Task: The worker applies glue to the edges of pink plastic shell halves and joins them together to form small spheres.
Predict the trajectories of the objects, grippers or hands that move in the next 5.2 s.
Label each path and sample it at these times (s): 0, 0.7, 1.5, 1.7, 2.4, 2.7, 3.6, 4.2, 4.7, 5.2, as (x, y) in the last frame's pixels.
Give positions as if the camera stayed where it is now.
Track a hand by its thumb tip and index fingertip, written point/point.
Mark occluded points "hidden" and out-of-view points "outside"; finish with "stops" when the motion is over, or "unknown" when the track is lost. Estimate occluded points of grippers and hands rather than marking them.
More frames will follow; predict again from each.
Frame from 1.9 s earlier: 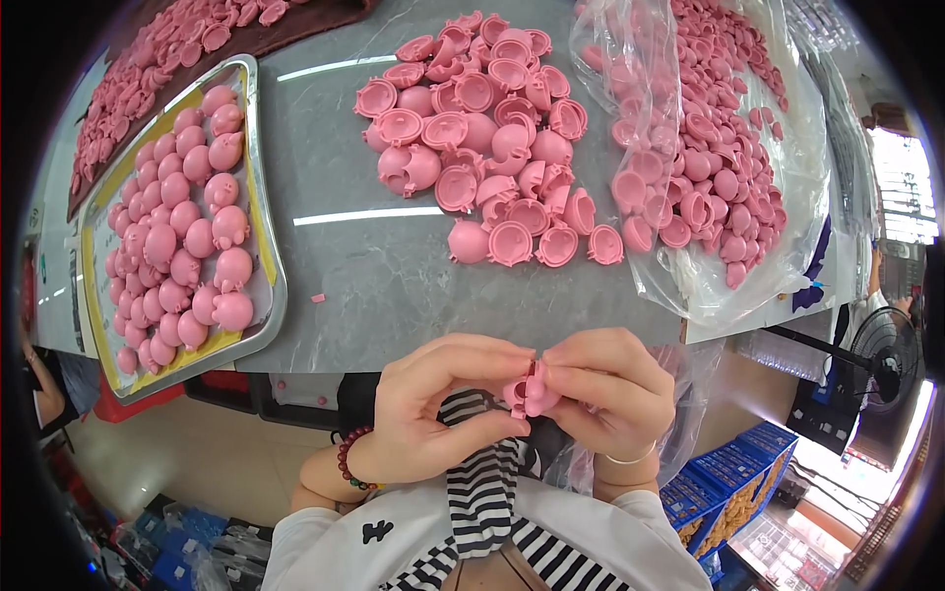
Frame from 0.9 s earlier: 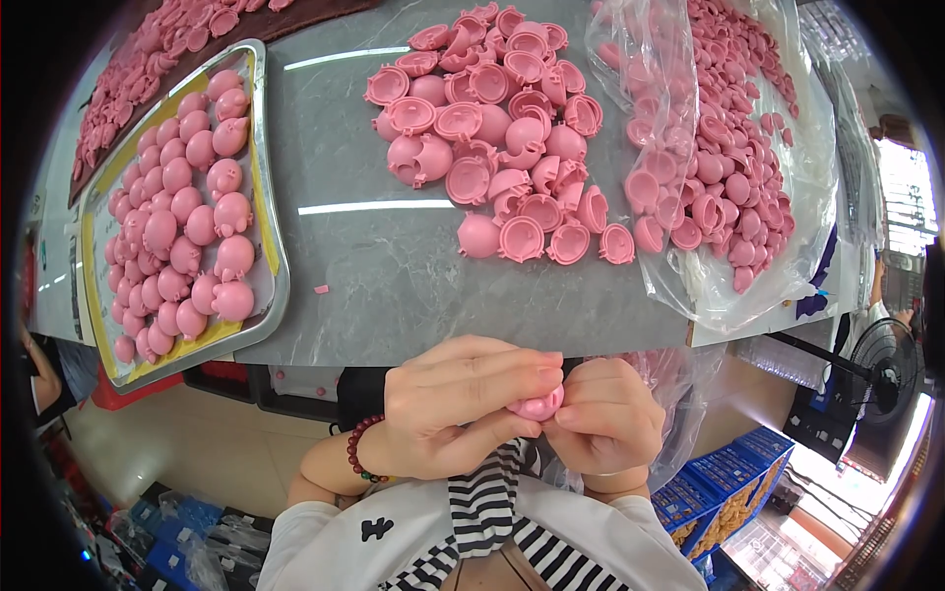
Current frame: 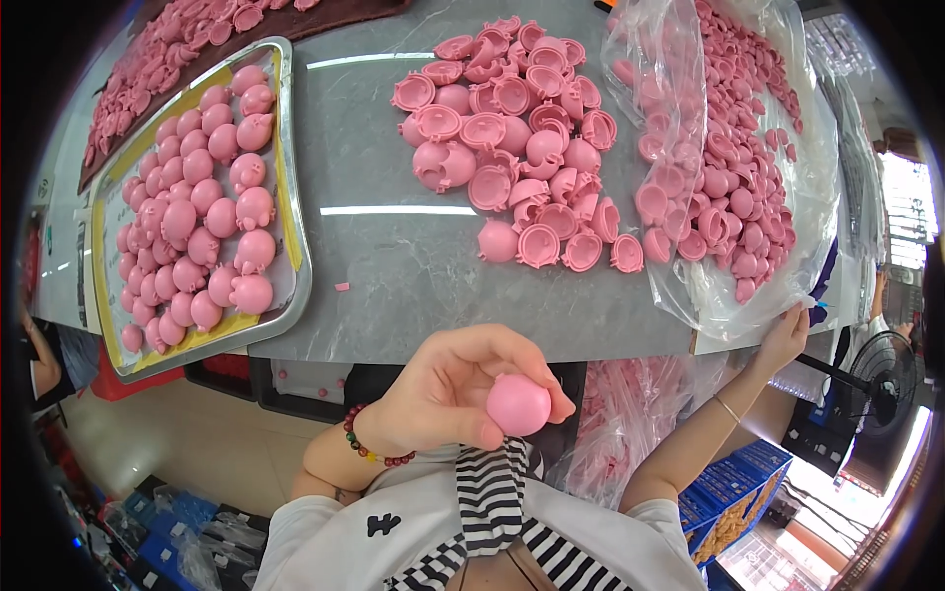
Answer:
pink plastic sphere: (518, 405) (536, 400) (540, 396) (542, 404) (540, 402) (547, 406) (300, 307) (231, 251) stops
white tissue: (703, 284) (703, 284) (700, 287) (709, 281) (564, 408) (568, 420) (720, 287) (711, 296) stops
glue bottle with blue nozzle: (805, 304) hidden hidden hidden hidden hidden hidden hidden (795, 299) (677, 394)
pink plastic shell half: (498, 241) (498, 241) (498, 241) (498, 241) (498, 241) (498, 241) (498, 241) (498, 241) (461, 291) (536, 393)
left hand: (494, 458)/(545, 377) (514, 441)/(546, 368) (527, 432)/(545, 358) (531, 443)/(549, 363) (535, 446)/(558, 380) (541, 447)/(553, 380) (328, 320)/(293, 289) (433, 281)/(459, 226) (449, 304)/(475, 269) (510, 372)/(537, 340)
right hand: (798, 303)/(804, 303) (705, 314)/(723, 289) (694, 304)/(705, 293) (691, 293)/(702, 278) (560, 442)/(583, 394) (559, 426)/(578, 417) (713, 295)/(722, 289) (703, 357)/(709, 340) (791, 304)/(798, 302) (705, 422)/(687, 350)

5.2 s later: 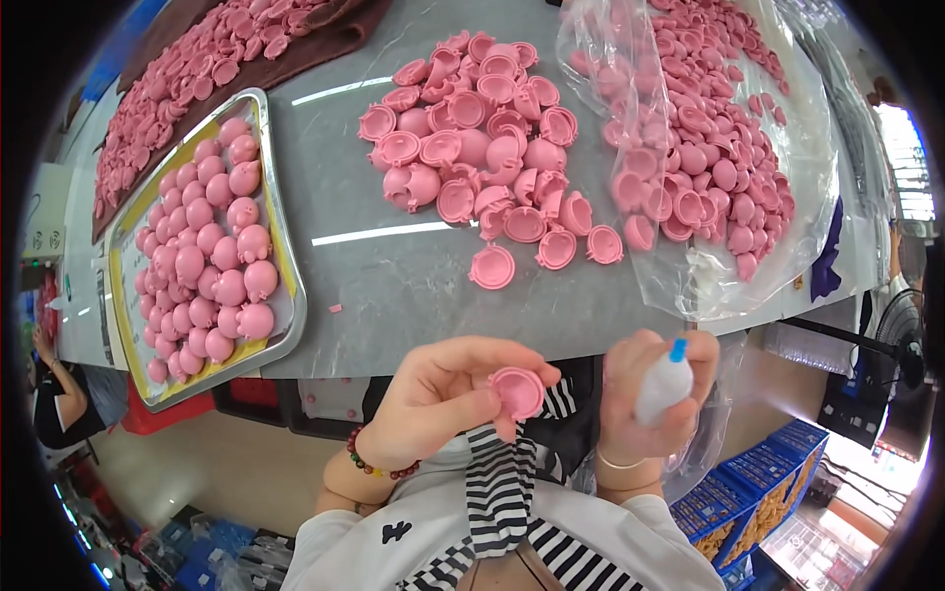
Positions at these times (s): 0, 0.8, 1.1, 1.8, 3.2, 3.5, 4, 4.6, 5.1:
glue bottle with blue nozzle: (664, 384) (659, 436) (641, 446) (651, 434) (806, 276) hidden hidden hidden hidden
pink plastic shell half: (515, 393) (531, 383) (534, 381) (534, 387) (527, 400) (529, 404) (518, 388) (525, 383) (527, 386)
pink plastic shell half: hidden hidden hidden hidden hidden (732, 236) (595, 304) (547, 374) (537, 383)
left hand: (484, 373)/(518, 341) (512, 418)/(533, 343) (512, 414)/(529, 345) (516, 419)/(532, 353) (516, 439)/(519, 369) (518, 443)/(522, 370) (509, 429)/(516, 354) (523, 408)/(524, 352) (540, 426)/(539, 351)
right hand: (696, 411)/(676, 337) (652, 508)/(642, 383) (640, 525)/(619, 393) (636, 495)/(636, 382) (761, 271)/(779, 262) (724, 250)/(739, 225) (602, 331)/(627, 297) (550, 390)/(565, 348) (535, 400)/(554, 372)

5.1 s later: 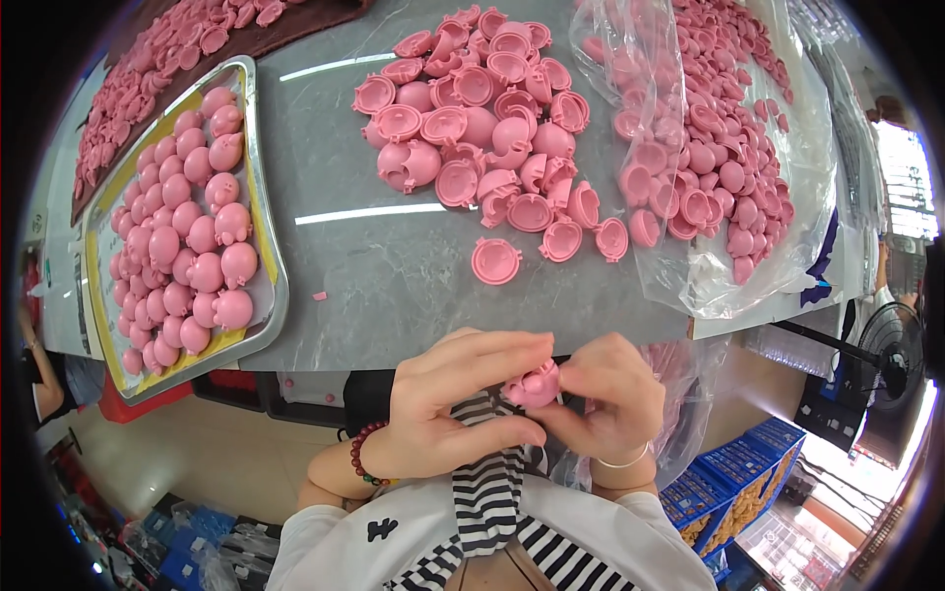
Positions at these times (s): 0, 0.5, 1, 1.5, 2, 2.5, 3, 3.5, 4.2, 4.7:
glue bottle with blue nozzle: hidden hidden hidden (802, 279) (783, 342) (675, 374) (624, 399) (669, 447) (645, 442) (651, 431)
pink plastic shell half: (529, 386) (527, 401) (485, 403) (486, 407) (225, 318) stops
pink plastic shell half: (495, 260) (495, 260) (495, 260) (495, 260) (495, 260) (506, 296) (533, 374) (537, 376) (535, 378) (529, 376)
pink plastic shell half: (540, 383) (532, 403) (485, 403) (486, 407) (225, 318) stops
left hand: (539, 425)/(541, 348) (533, 436)/(542, 372) (421, 433)/(522, 371) (452, 435)/(518, 372) (265, 307)/(259, 279) (492, 320)/(503, 293) (514, 386)/(533, 338) (513, 410)/(530, 335) (513, 410)/(531, 340) (515, 403)/(527, 348)
right hand: (532, 397)/(556, 370) (531, 410)/(553, 405) (744, 350)/(757, 348) (795, 278)/(798, 275) (790, 350)/(792, 315) (685, 403)/(667, 342) (623, 434)/(592, 361) (656, 519)/(660, 396) (635, 518)/(631, 385) (637, 492)/(634, 377)

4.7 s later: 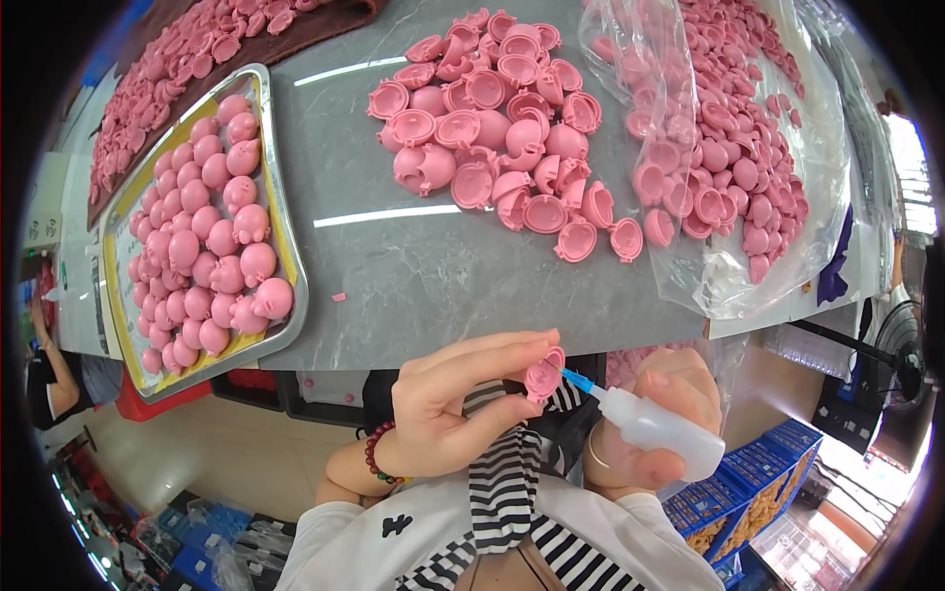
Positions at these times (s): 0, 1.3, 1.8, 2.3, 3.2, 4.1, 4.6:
glue bottle with blue nozzle: (663, 431) (821, 284) (821, 284) (821, 284) (821, 284) (822, 291) (812, 325)
pink plastic shell half: (543, 375) (548, 397) (527, 378) (538, 384) (541, 417) (490, 383) (256, 278)
pink plastic shell half: (754, 241) (755, 242) (609, 305) (559, 381) (544, 418) (498, 382) (265, 276)
left hand: (529, 403)/(541, 348) (528, 432)/(542, 355) (519, 413)/(526, 343) (538, 408)/(543, 353) (546, 444)/(555, 390) (456, 403)/(531, 353) (283, 291)/(265, 262)
right hand: (647, 492)/(647, 377) (753, 252)/(771, 230) (613, 332)/(631, 283) (551, 399)/(571, 354) (555, 411)/(564, 410) (815, 290)/(828, 295) (822, 333)/(818, 308)

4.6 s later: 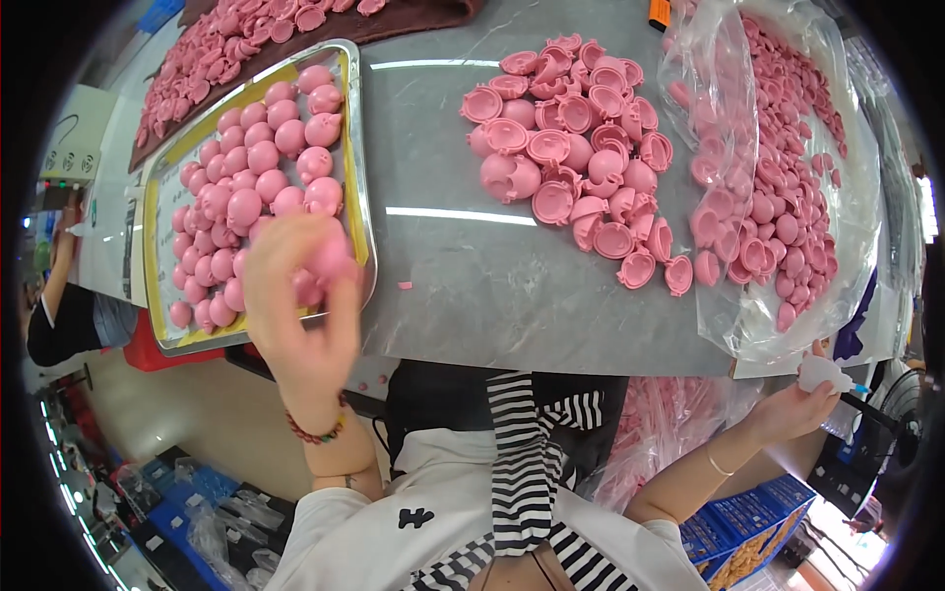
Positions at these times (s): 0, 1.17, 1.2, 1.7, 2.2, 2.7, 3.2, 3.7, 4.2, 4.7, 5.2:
glue bottle with blue nozzle: (824, 375) (745, 394) (744, 392) (724, 424) (683, 463) (683, 452) (692, 454) (687, 456) (832, 355) (837, 329) (837, 329)
pink plastic shell half: hidden (480, 178) (481, 179) (562, 376) (587, 379) (586, 384) (585, 389) (575, 375) (582, 383) (575, 391) (581, 394)
pink plastic shell half: (520, 176) (498, 193) (498, 193) stops
left hand: (348, 270)/(339, 237) (480, 239)/(491, 180) (482, 238)/(493, 179) (539, 403)/(565, 323) (561, 408)/(587, 345) unknown
right hand: (833, 383)/(832, 360) (756, 416)/(753, 368) (755, 416)/(751, 367) (710, 467)/(737, 391) (656, 536)/(665, 417) (669, 523)/(667, 401) (675, 532)/(679, 406) (666, 509)/(668, 411) (826, 353)/(840, 351) (814, 332)/(833, 340) (652, 355)/(684, 324)

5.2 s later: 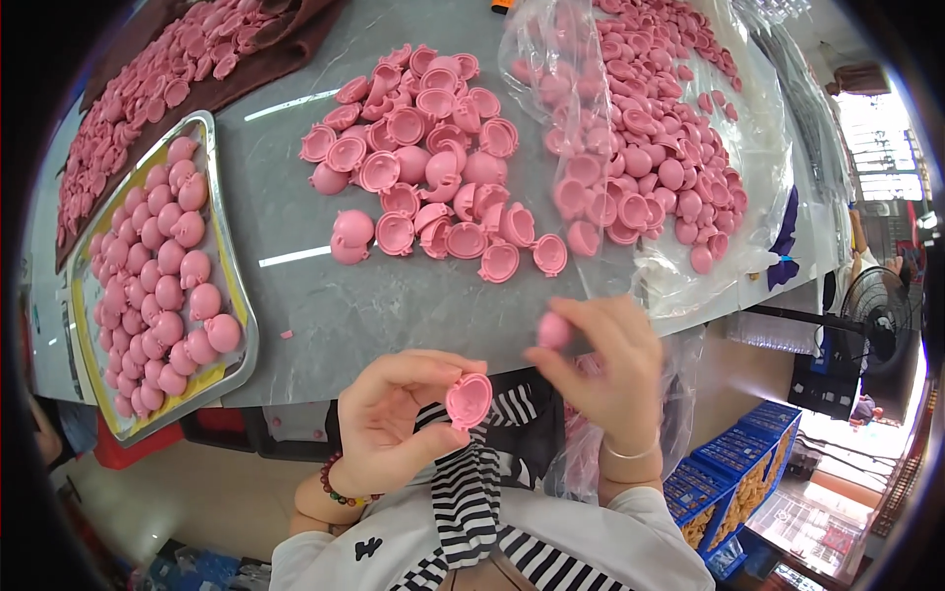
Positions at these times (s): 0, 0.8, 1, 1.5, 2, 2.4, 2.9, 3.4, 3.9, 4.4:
glue bottle with blue nozzle: (763, 260) (763, 260) (763, 260) (763, 260) (763, 260) (763, 260) (767, 259) (689, 333) (609, 341) (617, 363)
pink plastic shell half: (468, 400) (481, 398) (492, 392) (488, 411) (489, 415) (448, 397) (434, 397) (424, 413) (178, 316) hidden
pink plastic shell half: (554, 329) (498, 391) (500, 388) (492, 410) (489, 415) (448, 397) (434, 397) (424, 413) (178, 316) hidden
left hand: (465, 437)/(452, 373) (479, 418)/(474, 370) (493, 426)/(484, 365) (495, 447)/(488, 381) (497, 461)/(488, 384) (392, 396)/(474, 355) (373, 395)/(476, 377) (403, 437)/(452, 390) (183, 307)/(179, 284) (345, 272)/(365, 237)
right hand: (549, 341)/(574, 303) (493, 404)/(498, 360) (492, 404)/(503, 368) (495, 418)/(507, 414) (499, 421)/(516, 420) (755, 311)/(769, 314) (757, 260)/(762, 252) (712, 349)/(693, 301) (621, 358)/(602, 307) (628, 383)/(614, 331)

